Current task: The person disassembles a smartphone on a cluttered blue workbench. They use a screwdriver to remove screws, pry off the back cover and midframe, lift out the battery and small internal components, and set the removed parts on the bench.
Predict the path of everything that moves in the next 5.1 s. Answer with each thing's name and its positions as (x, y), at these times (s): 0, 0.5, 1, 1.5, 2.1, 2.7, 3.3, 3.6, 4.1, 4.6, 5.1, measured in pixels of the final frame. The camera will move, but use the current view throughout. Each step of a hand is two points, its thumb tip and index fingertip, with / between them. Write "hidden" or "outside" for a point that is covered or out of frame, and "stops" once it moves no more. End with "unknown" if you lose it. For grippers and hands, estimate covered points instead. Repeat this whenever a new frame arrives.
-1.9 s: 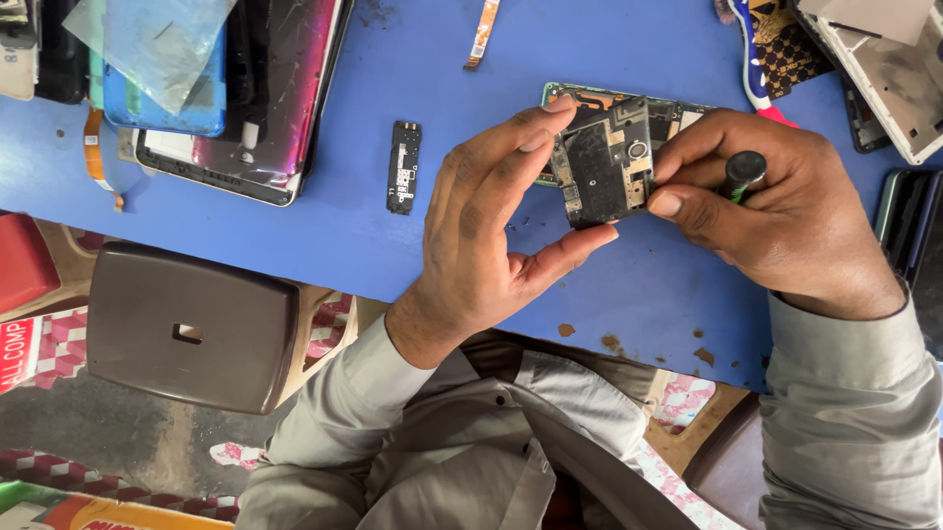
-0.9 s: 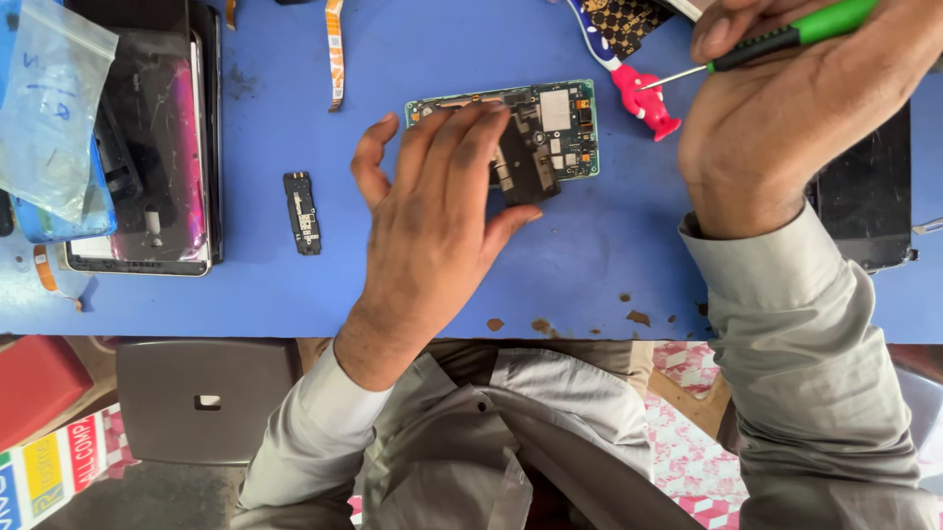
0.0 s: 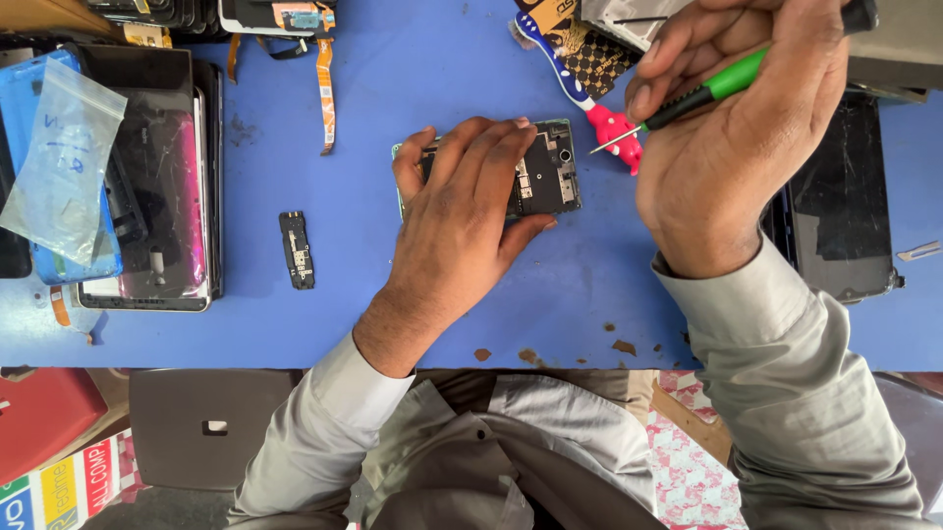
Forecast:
black motherboard cover plate: (542, 168) (544, 158) (539, 158) (510, 165) (509, 159) (513, 161) (508, 162) (508, 162) (505, 163) (509, 164) (514, 170)
green and black screwdriver: (715, 88) (705, 88) (704, 86) (535, 68) (533, 91) (536, 90) (530, 88) (528, 86) (522, 84) (521, 78) (528, 76)
left hand: (548, 228)/(525, 129) (542, 216)/(529, 136) (531, 212)/(525, 145) (497, 223)/(466, 114) (482, 220)/(452, 125) (485, 221)/(452, 126) (485, 218)/(453, 130) (485, 219)/(452, 130) (485, 218)/(453, 132) (485, 218)/(458, 132) (487, 231)/(455, 129)
right hand: (825, 28)/(704, 55) (819, 19)/(698, 51) (848, 36)/(681, 71) (517, 143)/(497, 102) (533, 220)/(503, 130) (536, 213)/(503, 121) (527, 210)/(499, 119) (527, 210)/(499, 122) (524, 214)/(494, 127) (520, 213)/(503, 125) (512, 204)/(514, 125)

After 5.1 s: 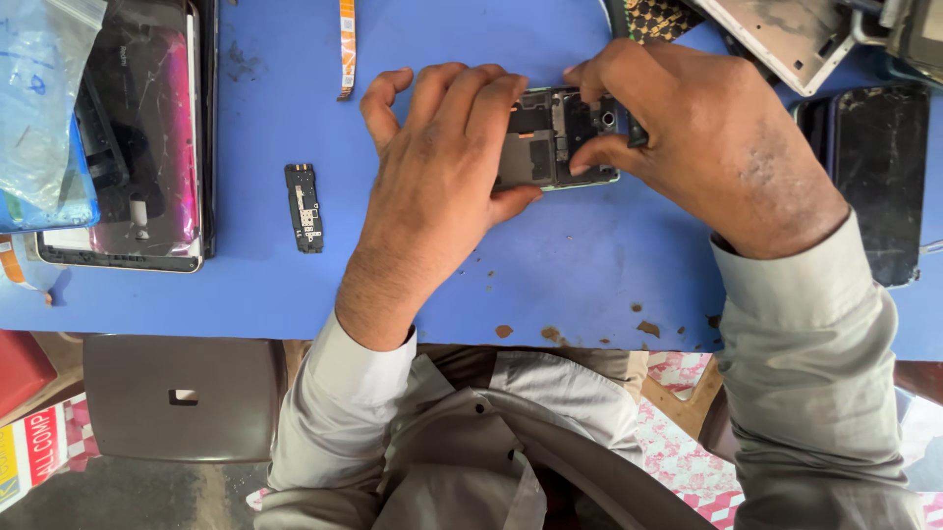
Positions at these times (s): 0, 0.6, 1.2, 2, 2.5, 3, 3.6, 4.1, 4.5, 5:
black motherboard cover plate: (586, 132) (576, 48) (604, 97) (606, 61) (588, 71) (594, 51) (599, 50) (576, 9) (579, 2) outside
opened smartphone with mint green frame: (526, 141) (516, 93) (576, 164) (588, 90) (590, 68) (596, 48) (580, 95) (569, 79) stops
green and black screwdriver: (619, 26) (705, 15) (726, 11) outside outside outside outside outside outside outside
left hand: (528, 198)/(517, 82) (532, 161)/(462, 22) (571, 90)/(544, 57) (559, 80)/(552, 32) (534, 70)/(541, 22) (550, 66)/outside (556, 62)/outside (525, 17)/outside outside (523, 26)/(540, 1)
right hand: (573, 171)/(596, 81) (611, 62)/outside (621, 83)/outside (655, 57)/(725, 1) (622, 98)/(662, 36) (625, 71)/outside (672, 51)/(703, 20) (625, 30)/outside (624, 20)/outside (613, 30)/outside

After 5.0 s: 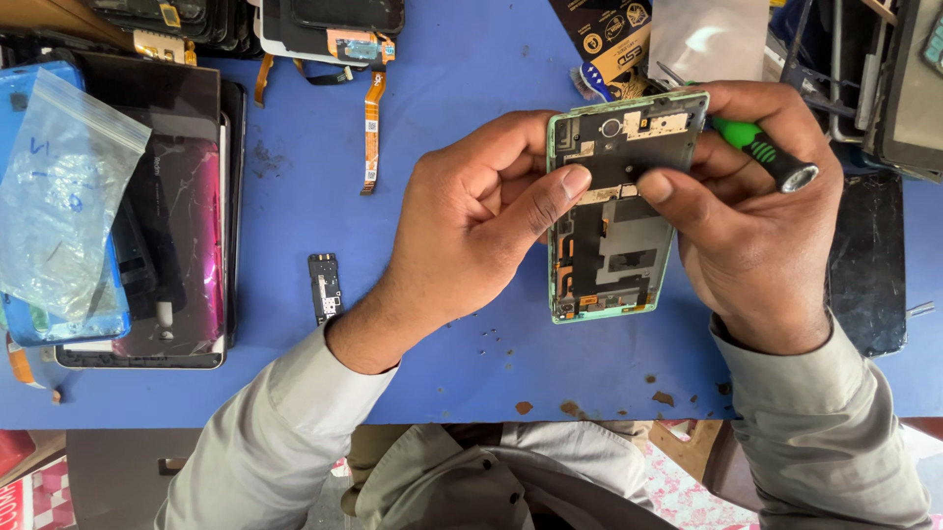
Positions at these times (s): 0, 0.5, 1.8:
black motherboard cover plate: (623, 150) (610, 156) (620, 176)
opened smartphone with mint green frame: (617, 212) (604, 215) (601, 224)
green and black screwdriver: (734, 130) (725, 143) (750, 141)
left hand: (577, 179)/(587, 150) (592, 192)/(590, 144) (589, 197)/(586, 182)
right hand: (655, 175)/(702, 100) (660, 151)/(688, 122) (679, 177)/(714, 122)

